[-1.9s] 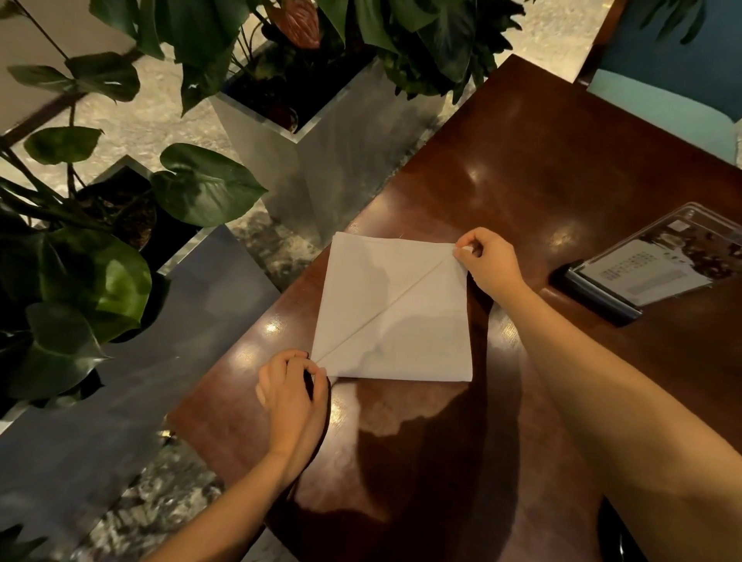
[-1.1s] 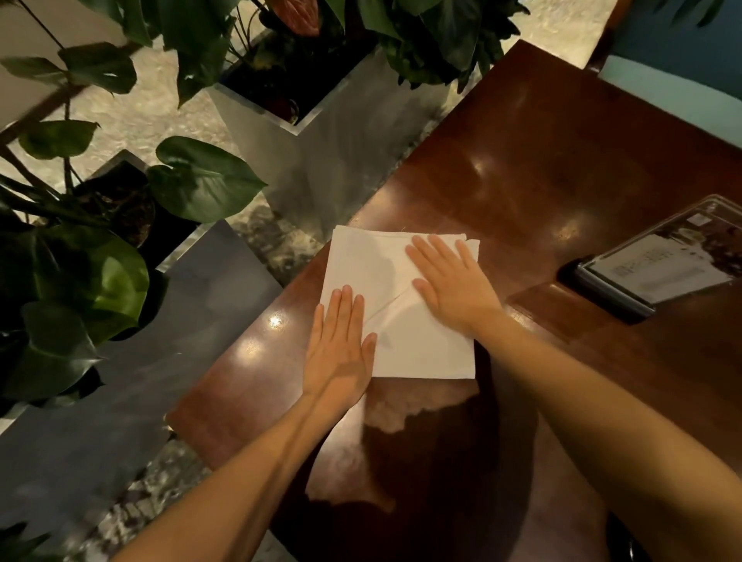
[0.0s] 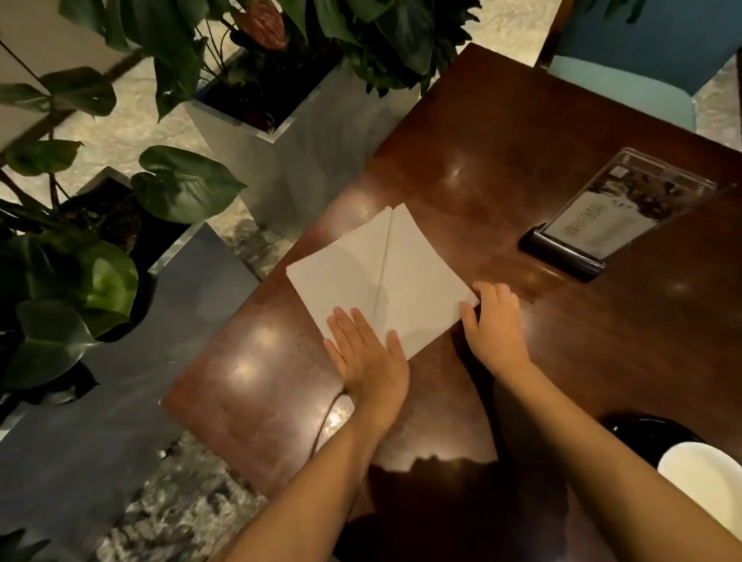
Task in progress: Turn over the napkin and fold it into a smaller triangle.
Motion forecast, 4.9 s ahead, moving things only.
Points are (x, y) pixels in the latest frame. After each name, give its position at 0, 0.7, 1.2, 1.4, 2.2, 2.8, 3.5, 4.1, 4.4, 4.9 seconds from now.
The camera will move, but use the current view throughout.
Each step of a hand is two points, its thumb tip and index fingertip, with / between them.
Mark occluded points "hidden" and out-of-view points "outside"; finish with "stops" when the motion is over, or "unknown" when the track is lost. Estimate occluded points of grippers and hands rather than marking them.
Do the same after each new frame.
white cloth napkin: (383, 287) (387, 306) (394, 301) (404, 289) (439, 276) (421, 317) (424, 312) (428, 309) (426, 309) (408, 309)
left hand: (386, 330)/(348, 306) (305, 281)/(304, 289) (318, 275)/(318, 265) (316, 261)/(318, 241) (316, 220)/(311, 230) (353, 262)/(351, 259) (405, 349)/(382, 333) (416, 344)/(396, 337) (419, 354)/(403, 341) (383, 345)/(379, 342)
right hand: (465, 300)/(474, 286) (472, 314)/(475, 316) (480, 306)/(483, 309) (505, 289)/(506, 282) (576, 261)/(569, 263) (512, 297)/(513, 294) (426, 379)/(437, 371) (427, 367)/(420, 374) (423, 374)/(414, 363) (461, 306)/(459, 281)

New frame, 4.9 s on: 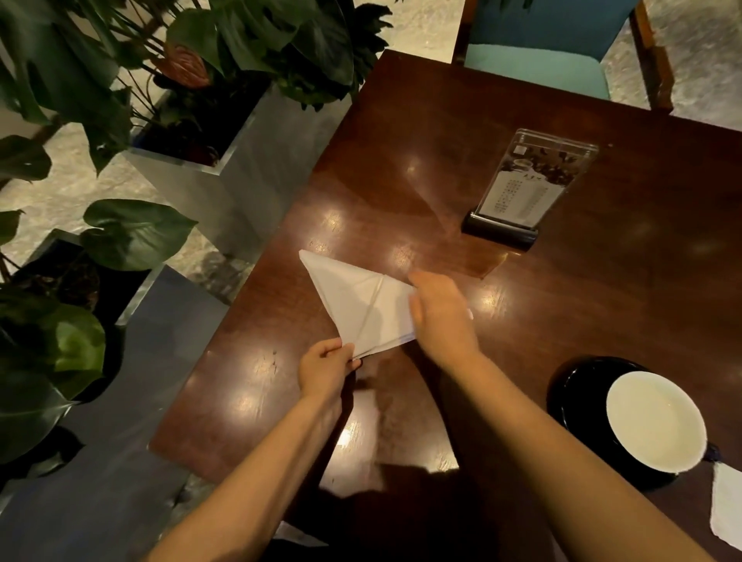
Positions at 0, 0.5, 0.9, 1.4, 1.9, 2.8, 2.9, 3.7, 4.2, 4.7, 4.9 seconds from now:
white cloth napkin: (369, 308) (371, 308) (357, 318) (354, 334) (356, 323) (349, 314) (347, 311) (378, 287) (366, 327) (383, 326) (382, 324)
left hand: (353, 347)/(350, 345) (354, 353)/(351, 343) (316, 342)/(310, 335) (310, 346)/(308, 341) (310, 348)/(308, 342) (298, 337)/(288, 319) (296, 334)/(286, 313) (311, 323)/(319, 298) (322, 351)/(324, 344) (328, 344)/(330, 322) (323, 338)/(332, 320)
right hand: (415, 295)/(410, 273) (425, 322)/(432, 288) (421, 375)/(433, 334) (318, 297)/(311, 263) (326, 239)/(327, 211) (381, 312)/(373, 306) (379, 307)/(366, 295) (398, 242)/(396, 242) (375, 295)/(375, 291) (431, 357)/(430, 343) (435, 345)/(432, 341)

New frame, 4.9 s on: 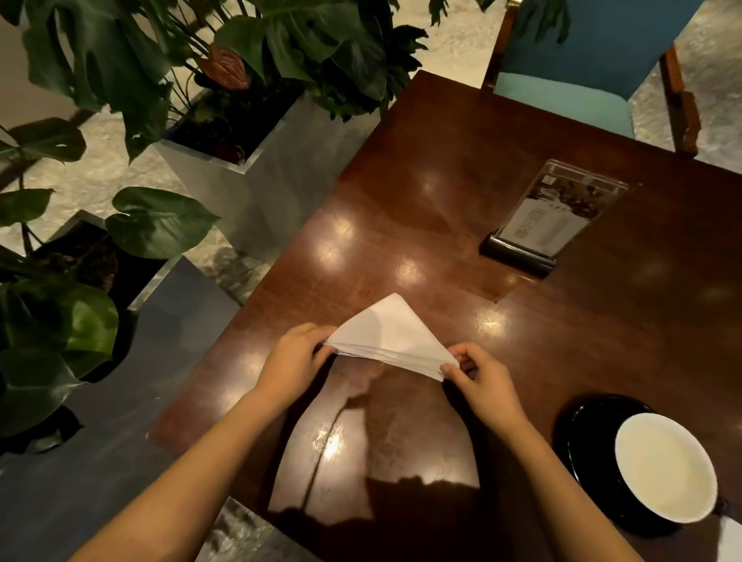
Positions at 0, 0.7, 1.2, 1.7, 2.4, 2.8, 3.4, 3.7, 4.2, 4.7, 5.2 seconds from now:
white cloth napkin: (392, 337) (385, 335) (385, 334) (381, 338) (384, 339) (392, 346) (378, 341) (380, 339) (391, 341) (380, 340) (385, 360)
left hand: (332, 345)/(343, 328) (324, 357)/(327, 324) (319, 347)/(317, 350) (317, 337)/(321, 330) (311, 351)/(318, 339) (382, 347)/(385, 311) (342, 348)/(342, 319) (318, 322)/(312, 291) (387, 331)/(381, 298) (361, 318)/(356, 286) (385, 348)/(369, 334)
right hand: (444, 364)/(441, 359) (436, 368)/(432, 363) (440, 360)/(435, 361) (431, 382)/(427, 375) (436, 385)/(441, 393) (468, 388)/(455, 360) (399, 351)/(404, 317) (409, 354)/(414, 321) (408, 356)/(413, 321) (408, 355)/(414, 321) (384, 349)/(381, 341)

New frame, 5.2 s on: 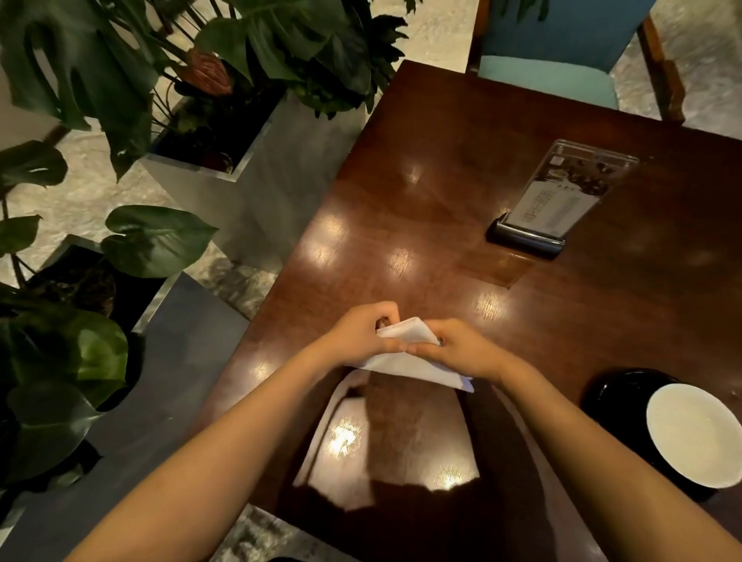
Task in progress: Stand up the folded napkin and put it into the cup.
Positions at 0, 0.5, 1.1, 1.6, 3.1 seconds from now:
white cloth napkin: (408, 358) (404, 338) (423, 330) (492, 337) (538, 387)
left hand: (407, 345)/(390, 334) (397, 307)/(395, 317) (417, 288)/(430, 302) (454, 359)/(442, 360) (519, 450)/(514, 439)
right hand: (406, 347)/(400, 339) (441, 336)/(441, 348) (464, 311)/(463, 327) (543, 336)/(533, 334) (585, 342)/(574, 352)

